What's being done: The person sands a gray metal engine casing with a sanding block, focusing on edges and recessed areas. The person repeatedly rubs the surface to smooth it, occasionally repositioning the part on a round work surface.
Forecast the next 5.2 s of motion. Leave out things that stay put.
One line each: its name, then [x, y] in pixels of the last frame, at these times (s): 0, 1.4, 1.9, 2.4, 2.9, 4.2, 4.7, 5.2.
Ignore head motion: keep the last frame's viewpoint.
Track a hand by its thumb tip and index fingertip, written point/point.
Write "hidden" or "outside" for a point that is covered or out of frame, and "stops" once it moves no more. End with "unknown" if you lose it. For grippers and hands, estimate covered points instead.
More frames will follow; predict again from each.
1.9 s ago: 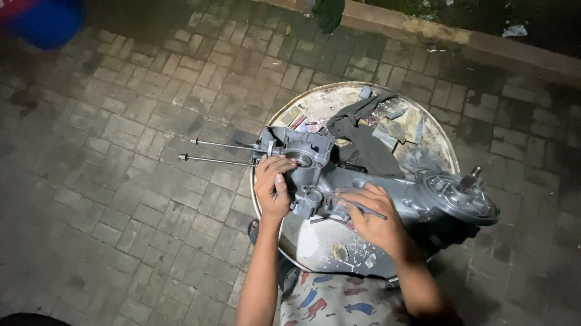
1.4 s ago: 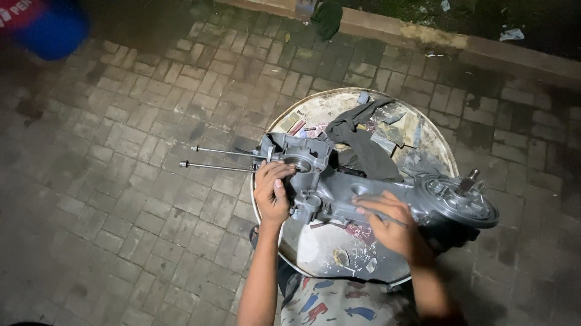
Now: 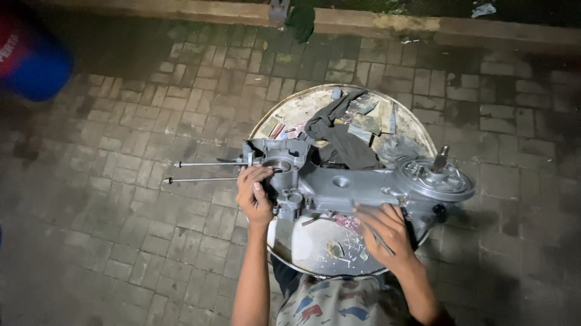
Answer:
thin metal rod tool: [380, 241] [313, 246] stops
small folded sandpaper piece: [334, 248] [344, 241] [342, 242] [353, 244] [342, 218] [337, 248] [332, 253] [331, 252]
left hand: [254, 182]/[273, 175] [258, 182]/[275, 173] [251, 185]/[269, 175] [252, 187]/[271, 176] [253, 185]/[271, 176] [324, 252]/[325, 250] [324, 263]/[323, 259] [321, 261]/[317, 257]
right hand: [362, 220]/[352, 214] [340, 255]/[343, 250] [352, 236]/[342, 237] [358, 243]/[356, 240] [345, 219]/[345, 211] [346, 249]/[348, 240] [345, 242]/[339, 236] [339, 249]/[343, 234]

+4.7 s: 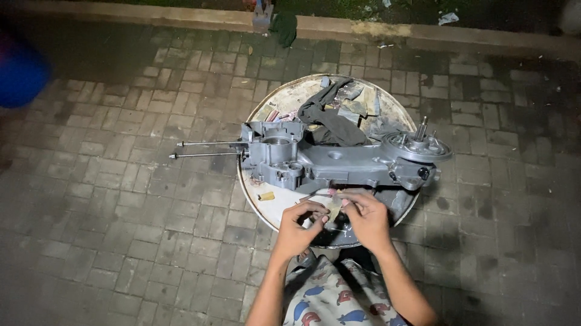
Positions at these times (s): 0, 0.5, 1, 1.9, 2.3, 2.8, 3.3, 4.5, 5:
small folded sandpaper piece: [333, 209] [332, 210] [328, 212] [331, 217] [332, 215] [342, 207] [362, 175] [359, 193] [361, 181]
left hand: [327, 217]/[327, 212] [323, 219]/[320, 215] [322, 218]/[315, 214] [325, 219]/[325, 213] [330, 222]/[328, 219] [330, 215]/[335, 217] [302, 133]/[290, 117] [302, 138]/[291, 131] [301, 137]/[289, 131]
right hand: [344, 202]/[338, 197] [339, 208]/[341, 194] [331, 204]/[329, 200] [330, 205]/[331, 202] [333, 216]/[333, 210] [341, 206]/[338, 196] [359, 175]/[363, 172] [358, 194]/[356, 192] [366, 185]/[365, 192]

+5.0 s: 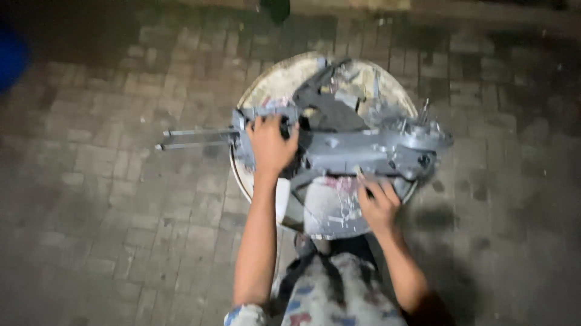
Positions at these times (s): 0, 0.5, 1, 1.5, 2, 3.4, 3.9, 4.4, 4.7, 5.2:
small folded sandpaper piece: [360, 172] [367, 169] [359, 170] [368, 164] [362, 168] [358, 164] hidden hidden hidden [320, 157]
left hand: [296, 126]/[283, 120] [296, 127]/[287, 122] [295, 127]/[287, 122] [297, 127]/[286, 121] [296, 126]/[286, 121] [292, 129]/[288, 123] [293, 126]/[291, 120] [282, 128]/[286, 117] stops
right hand: [364, 176]/[363, 184] [370, 172]/[370, 175] [358, 175]/[359, 170] [370, 163]/[367, 166] [362, 169]/[360, 177] [358, 166]/[356, 168] [356, 162]/[354, 163] [360, 157]/[361, 164] [343, 160]/[343, 162] [319, 158]/[322, 159]

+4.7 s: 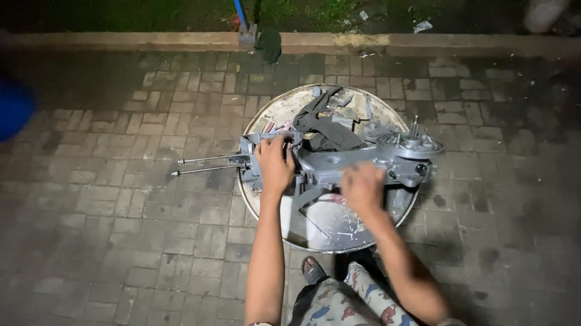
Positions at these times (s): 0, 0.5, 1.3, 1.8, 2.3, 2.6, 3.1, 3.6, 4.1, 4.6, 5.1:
small folded sandpaper piece: hidden [326, 172] [320, 180] [316, 188] [317, 176] [316, 179] [317, 175] [317, 176] [311, 195] stops
right hand: [346, 174]/[347, 176] [324, 173]/[327, 174] [317, 175]/[320, 180] [319, 186]/[321, 191] [320, 176]/[323, 186] [319, 178]/[317, 182] [320, 172]/[319, 176] [318, 176]/[320, 183] [311, 192]/[312, 199] [309, 191]/[310, 196] [309, 189]/[310, 193]

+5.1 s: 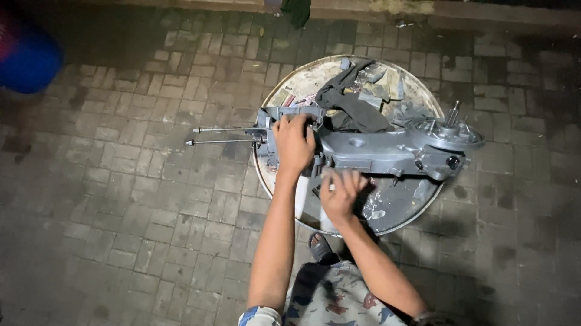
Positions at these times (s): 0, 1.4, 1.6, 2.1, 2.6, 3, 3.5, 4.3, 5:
small folded sandpaper piece: [328, 176] [334, 174] [338, 160] [338, 164] [359, 156] [352, 160] [369, 164] stops
right hand: [327, 171]/[327, 176] [338, 169]/[334, 172] [339, 158]/[339, 162] [339, 161]/[341, 165] [358, 155]/[358, 155] [353, 161]/[355, 162] [369, 162]/[370, 162] [366, 165]/[363, 164] [370, 169]/[361, 165]

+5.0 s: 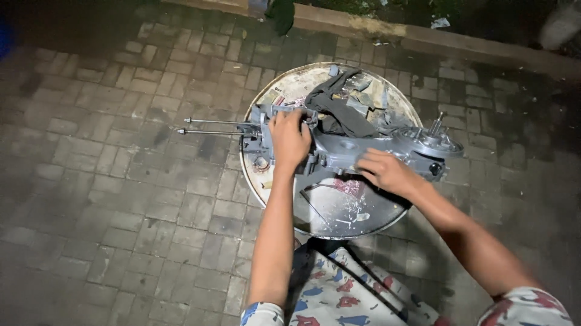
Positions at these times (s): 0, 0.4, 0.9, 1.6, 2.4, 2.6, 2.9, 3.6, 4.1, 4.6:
small folded sandpaper piece: [360, 166] [356, 158] [341, 161] [359, 158] [330, 147] [334, 157] [330, 155] [337, 146] [331, 152] [362, 152]
right hand: [360, 172]/[352, 168] [354, 166]/[346, 159] [339, 163]/[331, 159] [359, 163]/[359, 155] [330, 151]/[328, 147] [335, 162]/[332, 159] [332, 159]/[329, 155] [337, 146]/[337, 144] [330, 153]/[330, 151] [364, 152]/[365, 150]

